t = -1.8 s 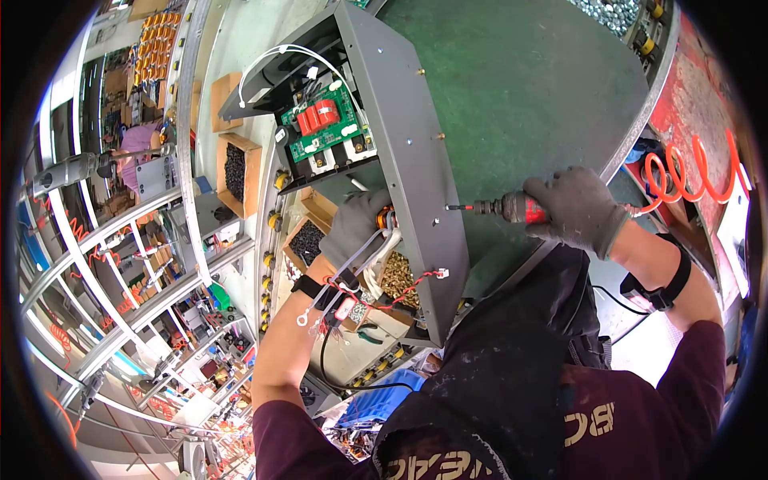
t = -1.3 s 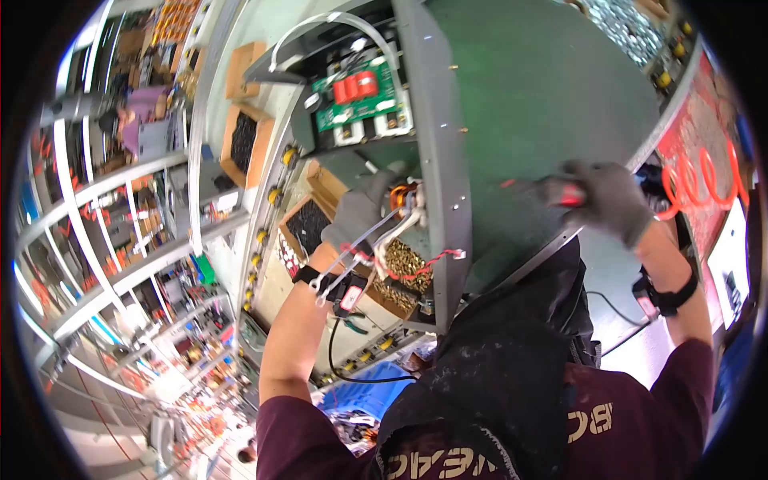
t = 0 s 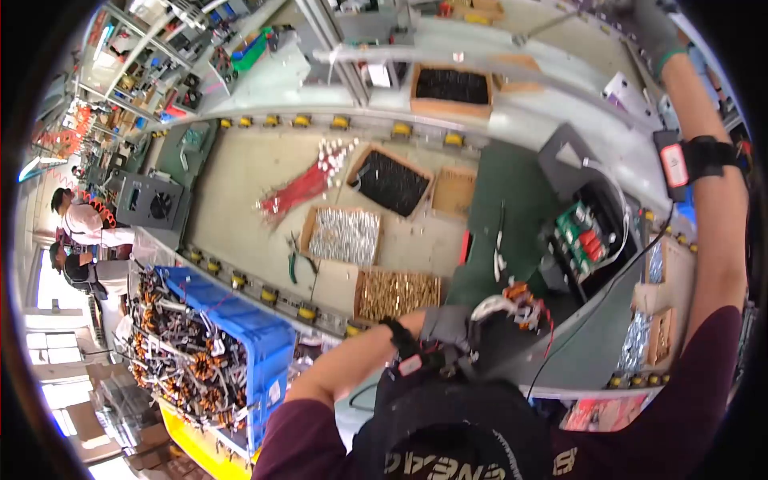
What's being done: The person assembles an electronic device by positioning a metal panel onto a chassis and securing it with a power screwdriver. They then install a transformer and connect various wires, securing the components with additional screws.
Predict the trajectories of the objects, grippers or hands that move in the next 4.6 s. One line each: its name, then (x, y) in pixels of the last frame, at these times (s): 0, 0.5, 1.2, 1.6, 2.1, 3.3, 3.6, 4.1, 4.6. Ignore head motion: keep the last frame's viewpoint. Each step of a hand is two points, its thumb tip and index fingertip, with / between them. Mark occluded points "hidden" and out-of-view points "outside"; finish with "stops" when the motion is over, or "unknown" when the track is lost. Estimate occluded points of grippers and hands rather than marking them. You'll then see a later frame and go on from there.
dark grey metal chassis with circuit board and transformer: (562, 258) (553, 285) (552, 288) (552, 288) (550, 287) (557, 259) (563, 281) (548, 284) (537, 309)
silver pneumatic driver with long socket shaft: (614, 7) (684, 324) (607, 301) (609, 302) (608, 295) outside outside hidden hidden
left hand: (469, 350)/(478, 340) (471, 338)/(479, 339) (478, 318)/(479, 329) (477, 319)/(478, 330) (477, 320)/(480, 325) (478, 329)/(486, 334) (469, 332)/(477, 350) (442, 332)/(442, 324) (453, 320)/(463, 310)

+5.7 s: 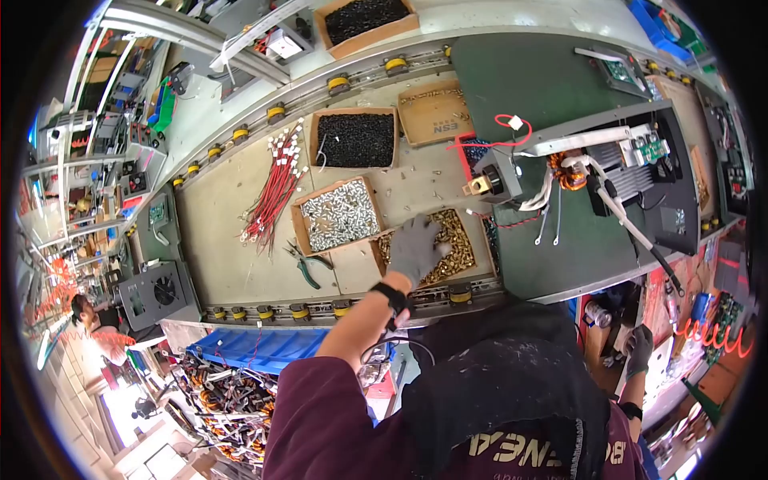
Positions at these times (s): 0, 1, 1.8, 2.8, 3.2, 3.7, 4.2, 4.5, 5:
red pneumatic screwdriver: hidden hidden hidden hidden hidden hidden (745, 186) (740, 172) (724, 145)
small silver screw: hidden hidden hidden (683, 218) (706, 206) (715, 188) hidden hidden hidden
left hand: (441, 241)/(438, 225) (434, 268)/(432, 261) (503, 251)/(501, 248) (684, 207)/(681, 210) (708, 190)/(701, 200) (703, 172)/(698, 194) (631, 139)/(634, 151) (640, 156)/(641, 155) (633, 160)/(635, 176)
right hand: (638, 328)/(639, 324) (666, 285)/(662, 282) unknown

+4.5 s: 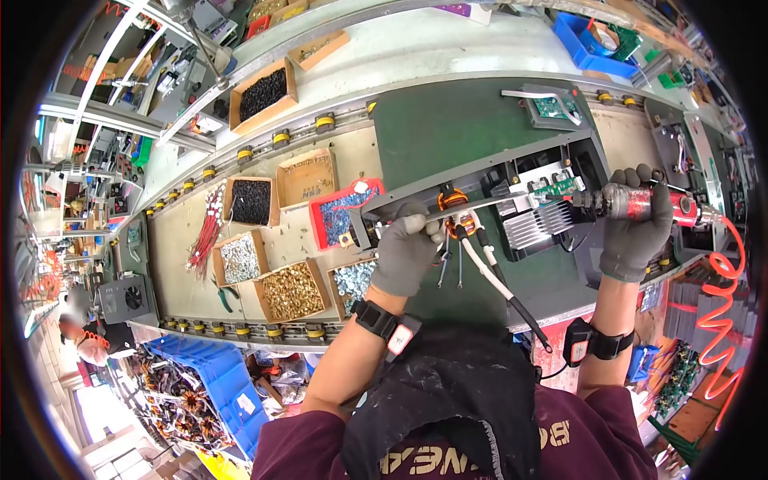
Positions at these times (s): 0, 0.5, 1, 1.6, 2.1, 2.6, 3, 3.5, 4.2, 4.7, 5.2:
red pneumatic screwdriver: (642, 204) (600, 170) (579, 160) (578, 159) (578, 156) (579, 150) (583, 140) (582, 144) (569, 166) stops
left hand: (418, 217)/(421, 214) (421, 220)/(421, 238) (424, 228)/(425, 241) (423, 268)/(434, 253) (426, 267)/(436, 253) (515, 211)/(499, 178) (593, 168)/(557, 135) (598, 207)/(569, 145) (479, 213)/(486, 199) stops
right hand: (665, 191)/(651, 175) (586, 154)/(580, 142) (538, 156)/(550, 133) (537, 154)/(545, 143) (538, 154)/(547, 142) (535, 155)/(544, 136) (539, 153)/(542, 137) (536, 163)/(549, 129) (529, 161)/(533, 139) (533, 164)/(537, 150) (531, 171)/(534, 155)

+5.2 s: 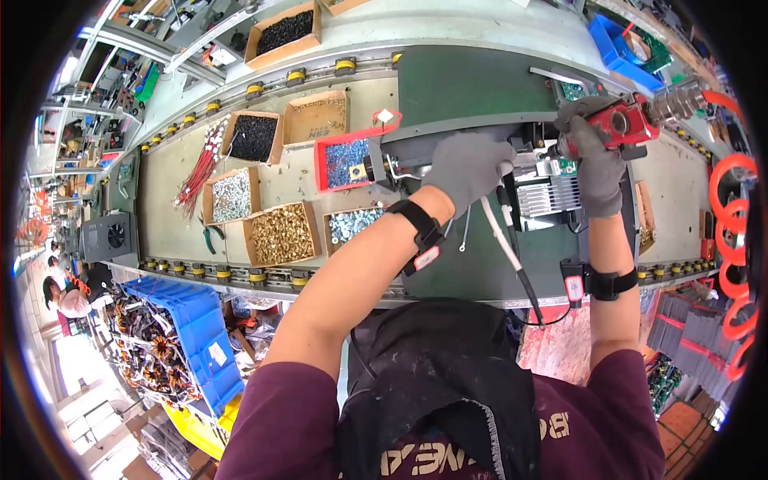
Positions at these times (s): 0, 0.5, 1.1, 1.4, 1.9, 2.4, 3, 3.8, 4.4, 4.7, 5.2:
red pneumatic screwdriver: (610, 130) (660, 202) (695, 272) (694, 270) (695, 261) (645, 266) (686, 268) (689, 287) (698, 298) (656, 262) (642, 257)
left hand: (504, 165)/(509, 158) (490, 162)/(501, 179) (550, 157)/(548, 187) (554, 154)/(550, 187) (566, 164)/(561, 180) (502, 227)/(519, 224) (559, 187)/(561, 197) (563, 174)/(557, 201) (584, 190)/(576, 201) (507, 230)/(525, 206) (520, 226)/(525, 210)
right hand: (567, 126)/(572, 111) (629, 169)/(640, 140) (680, 266)/(698, 215) (676, 257)/(696, 211) (697, 251)/(703, 210) (648, 255)/(642, 228) (693, 266)/(699, 226) (684, 291)/(693, 245) (694, 299)/(706, 261) (662, 253)/(655, 226) (638, 243)/(638, 219)

